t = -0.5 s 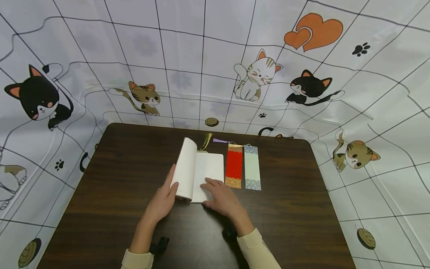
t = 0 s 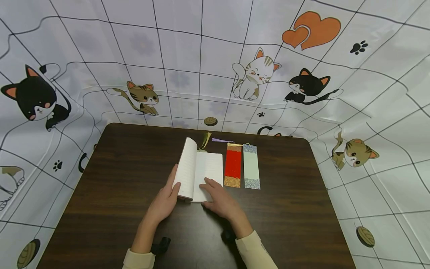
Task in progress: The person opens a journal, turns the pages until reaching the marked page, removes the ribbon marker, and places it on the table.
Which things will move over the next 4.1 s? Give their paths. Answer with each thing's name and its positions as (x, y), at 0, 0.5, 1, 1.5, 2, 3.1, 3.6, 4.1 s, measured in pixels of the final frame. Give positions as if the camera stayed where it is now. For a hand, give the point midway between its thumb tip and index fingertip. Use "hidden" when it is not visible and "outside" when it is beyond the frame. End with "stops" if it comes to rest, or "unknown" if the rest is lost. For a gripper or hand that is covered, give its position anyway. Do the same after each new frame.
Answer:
blue bookmark with green border: hidden hidden hidden hidden (200, 168) (199, 171) (199, 171) (211, 164)
right hand: (199, 194) (200, 193) (207, 192) (206, 174) (192, 177) (202, 176) (200, 175) (213, 172)

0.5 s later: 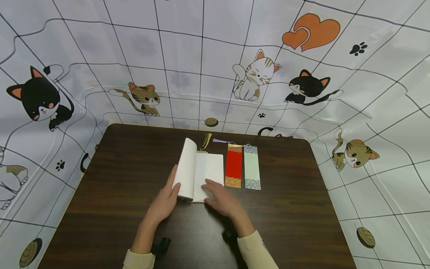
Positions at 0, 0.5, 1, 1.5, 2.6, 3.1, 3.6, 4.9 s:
blue bookmark with green border: hidden hidden hidden (201, 168) (199, 172) (200, 171) (212, 164) (267, 166)
right hand: (201, 194) (207, 192) (207, 174) (193, 177) (203, 176) (201, 176) (214, 172) (271, 170)

